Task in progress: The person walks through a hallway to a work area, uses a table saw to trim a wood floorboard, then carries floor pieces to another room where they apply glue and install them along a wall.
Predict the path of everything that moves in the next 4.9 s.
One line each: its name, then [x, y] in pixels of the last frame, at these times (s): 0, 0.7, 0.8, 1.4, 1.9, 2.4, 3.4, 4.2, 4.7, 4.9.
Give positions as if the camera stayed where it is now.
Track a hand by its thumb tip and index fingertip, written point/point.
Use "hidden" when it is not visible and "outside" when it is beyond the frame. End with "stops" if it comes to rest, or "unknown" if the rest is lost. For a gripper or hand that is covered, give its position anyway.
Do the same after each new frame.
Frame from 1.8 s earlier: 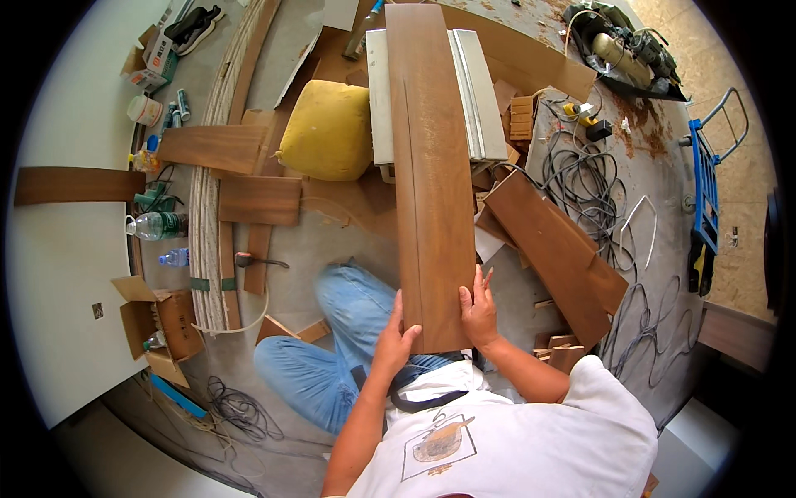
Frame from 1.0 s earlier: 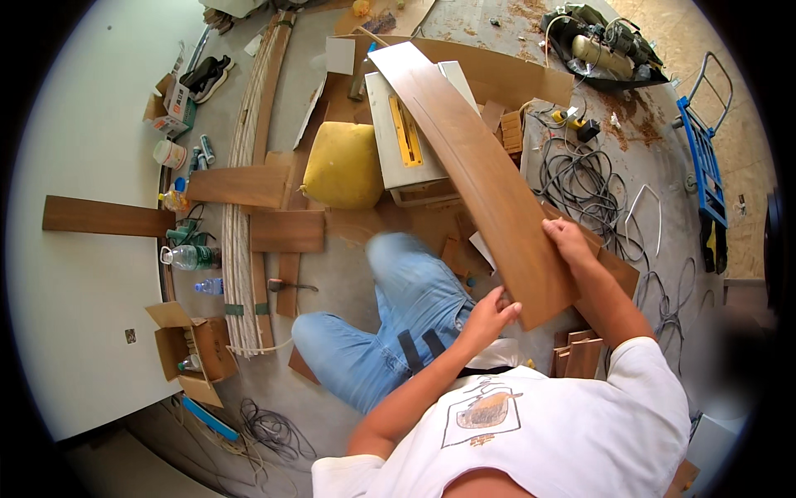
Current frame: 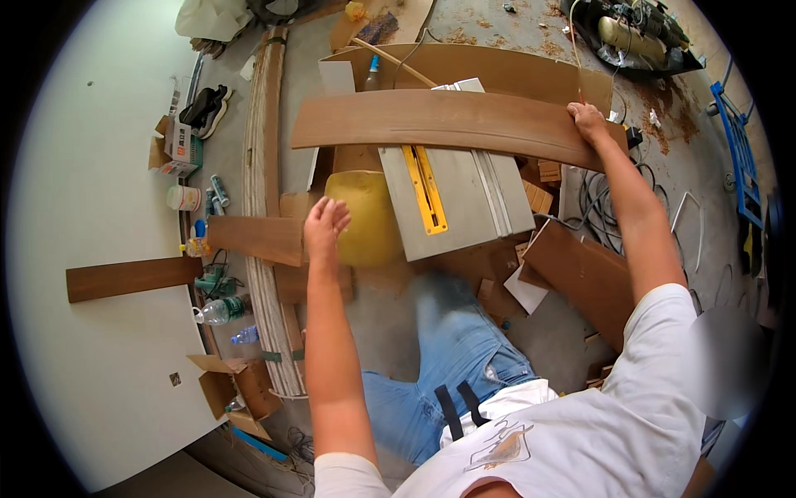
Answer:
long brown floorboard: [460, 121] [451, 117] [450, 113] [450, 119] [453, 123] [454, 131] [439, 98] [372, 309] [279, 413] [287, 415]
narrow floorboard strip: hidden hidden hidden hidden hidden hidden [527, 116] [466, 237] [501, 236] [529, 132]
left hand: [331, 200]/[329, 197] [354, 151]/[354, 154] [362, 150]/[362, 154] [363, 165]/[365, 166] [367, 170]/[367, 170] [370, 178]/[369, 178] [349, 150]/[346, 148] [353, 412]/[354, 393] [327, 470]/[322, 460] [330, 467]/[328, 456]
right hand: [569, 106]/[573, 108] [536, 106]/[538, 107] [541, 98]/[541, 100] [515, 111]/[515, 112] [518, 115]/[516, 116] [522, 123]/[521, 124] [527, 105]/[532, 104] [467, 206]/[457, 197] [467, 215]/[478, 215] [507, 150]/[529, 154]

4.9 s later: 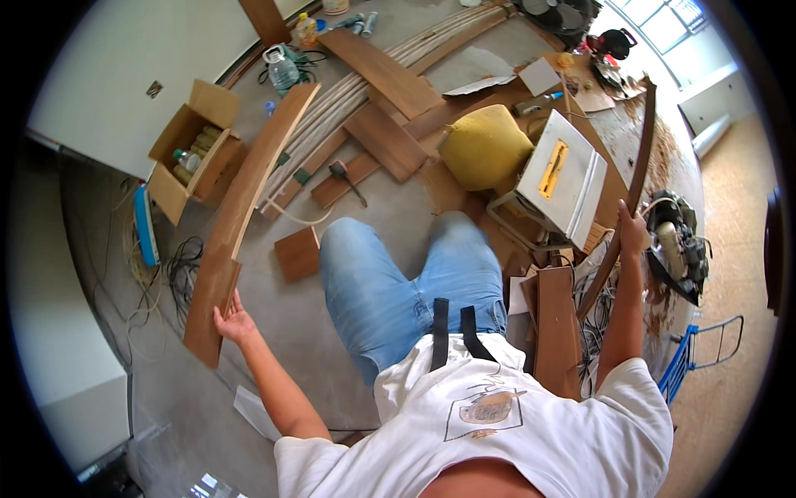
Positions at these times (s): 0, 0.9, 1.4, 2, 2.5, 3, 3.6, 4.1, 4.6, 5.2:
long brown floorboard: [239, 209] [260, 195] stops
narrow floorboard strip: [633, 205] [622, 195] [597, 148] [590, 146] [583, 149] [615, 158] [500, 222] [502, 270] [513, 226] [108, 338]
small square floorboard piece: [297, 254] [297, 254] [297, 241] [306, 236] [312, 236] [334, 257] [330, 325] [320, 392] outside outside
left hand: [212, 307]/[217, 294] [247, 280]/[249, 281] [304, 267]/[266, 268] [308, 273]/[270, 261] [323, 267]/[282, 257] [322, 307]/[314, 289] [312, 326]/[315, 301] [304, 368]/[323, 370] outside outside
right hand: [621, 201]/[619, 216] [617, 216]/[629, 222] [597, 159]/[610, 168] [593, 153]/[595, 165] [597, 154]/[595, 161] [614, 173]/[620, 180] [508, 247]/[524, 247] [511, 291]/[529, 290] [572, 266]/[601, 263] [79, 296]/[88, 282]

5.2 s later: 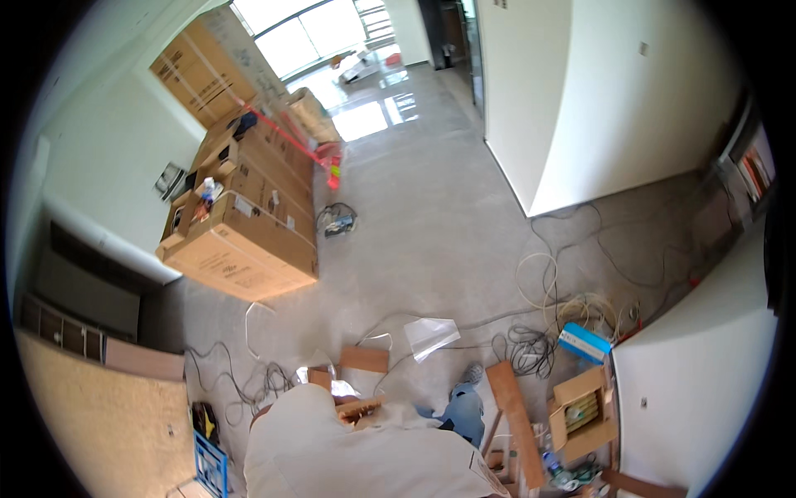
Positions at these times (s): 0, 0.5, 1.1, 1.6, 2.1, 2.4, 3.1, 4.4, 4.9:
narrow floorboard strip: [490, 436] [568, 356] [627, 261] [680, 233] [684, 243] [691, 230] [727, 206] [754, 159] hidden
small square floorboard piece: [358, 408] [429, 352] [529, 214] [611, 182] [645, 147] [676, 128] [705, 137] [745, 148] [754, 157]
left hand: [381, 395]/[373, 413] [454, 328]/[445, 353] [557, 203]/[544, 231] [614, 174]/[620, 190] [651, 151]/[655, 157] [685, 133]/[682, 138] [706, 138]/[707, 142] [743, 142]/[742, 145] [752, 151]/[752, 155]
right hand: [517, 429]/[513, 440] [574, 342]/[571, 354] [633, 273]/[631, 282] [678, 244]/[678, 250] [682, 245]/[683, 256] [687, 228]/[688, 239] [724, 203]/[725, 208] [753, 157]/[753, 160] unknown

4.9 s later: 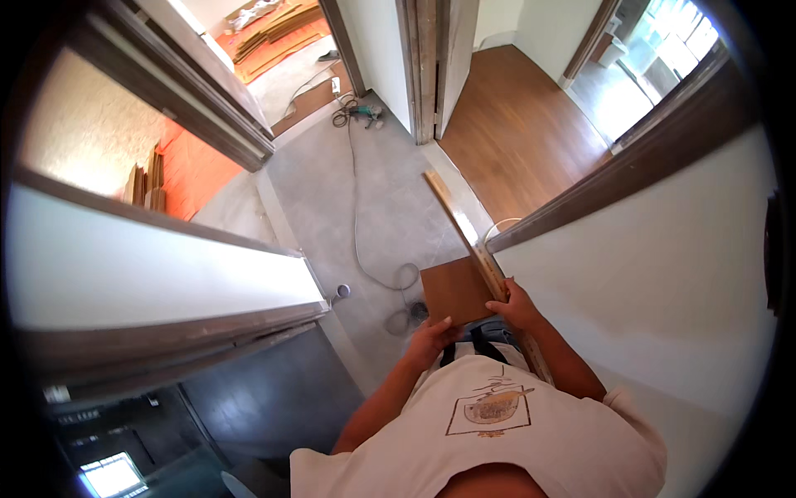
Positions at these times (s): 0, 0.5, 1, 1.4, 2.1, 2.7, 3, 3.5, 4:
narrow floorboard strip: [488, 268] [480, 178] [511, 132] [548, 165] [563, 206] [616, 251] [636, 259] [666, 263] [703, 267]
small square floorboard piece: [456, 293] [444, 192] [477, 127] [495, 93] [574, 95] [650, 165] [688, 195] [702, 200] [713, 198]
left hand: [448, 319]/[452, 311] [430, 195]/[436, 202] [471, 117]/[471, 127] [491, 85]/[490, 92] [576, 91]/[569, 98] [653, 161]/[645, 166] [689, 190]/[684, 195] [704, 197]/[698, 200] [715, 195]/[709, 197]
right hand: [486, 306]/[498, 290] [478, 204]/[485, 198] [503, 141]/[508, 147] [533, 161]/[537, 170] [560, 200]/[557, 203] [607, 245]/[605, 246] [628, 250]/[626, 250] [662, 260]/[661, 261] [700, 262]/[700, 263]

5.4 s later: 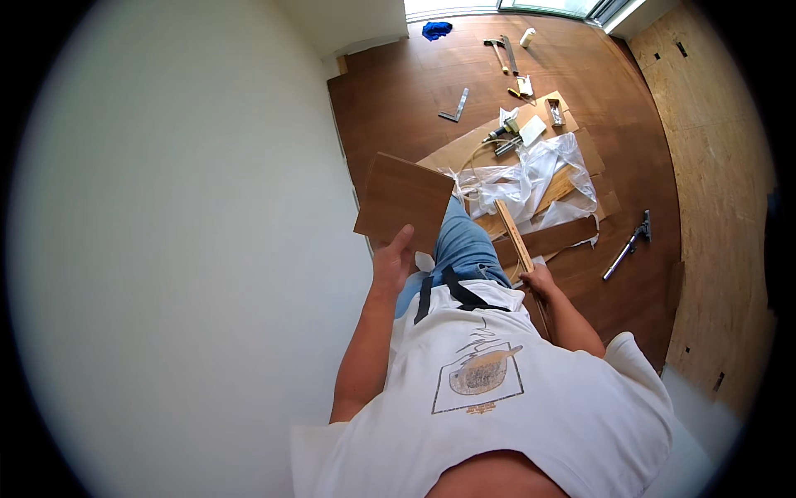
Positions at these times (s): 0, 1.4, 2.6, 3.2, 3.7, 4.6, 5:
narrow floorboard strip: [524, 259] [448, 70] [432, 68] [432, 68] [434, 66] [422, 69] [422, 69]
small square floorboard piece: [404, 203] [345, 75] [340, 73] [331, 68] [329, 70] [321, 82] [331, 75]
red pencil: hidden [450, 54] [438, 52] [439, 51] [440, 50] [418, 71] [423, 71]
left hand: [407, 229]/[401, 212] [350, 80]/[350, 83] [348, 87]/[349, 64] [335, 80]/[339, 58] [338, 82]/[340, 59] [327, 96]/[326, 71] [329, 90]/[331, 65]
right hand: [520, 273]/[525, 276] [449, 67]/[449, 64] [441, 62]/[439, 59] [443, 63]/[439, 58] [443, 61]/[441, 58] [419, 80]/[422, 78] [445, 66]/[450, 65]

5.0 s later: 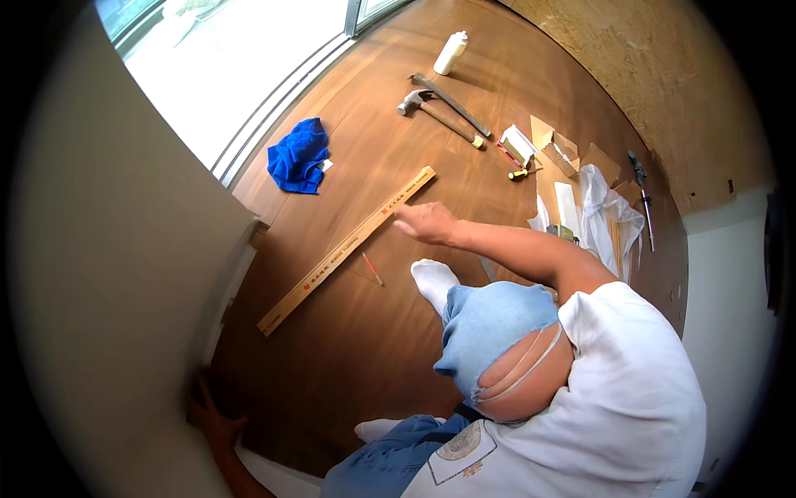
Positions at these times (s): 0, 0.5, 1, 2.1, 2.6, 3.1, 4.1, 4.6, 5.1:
small square floorboard piece: [221, 405] hidden hidden [316, 413] [306, 424] stops
white glue bottle: [450, 52] [450, 52] [459, 66] [222, 339] [192, 414] [210, 404] [226, 414] [221, 401] [225, 426]
left hand: [246, 425]/[199, 382] [318, 447]/[269, 402] [341, 447]/[290, 403] [335, 409]/[300, 395] [275, 439]/[268, 437] stops
right hand: [400, 224]/[404, 214] [468, 62]/[481, 62] [466, 59]/[472, 62] [220, 361]/[167, 312] [208, 441]/[184, 421] [213, 419]/[199, 399] [221, 422]/[212, 404] [220, 413]/[209, 396] [230, 435]/[215, 428]

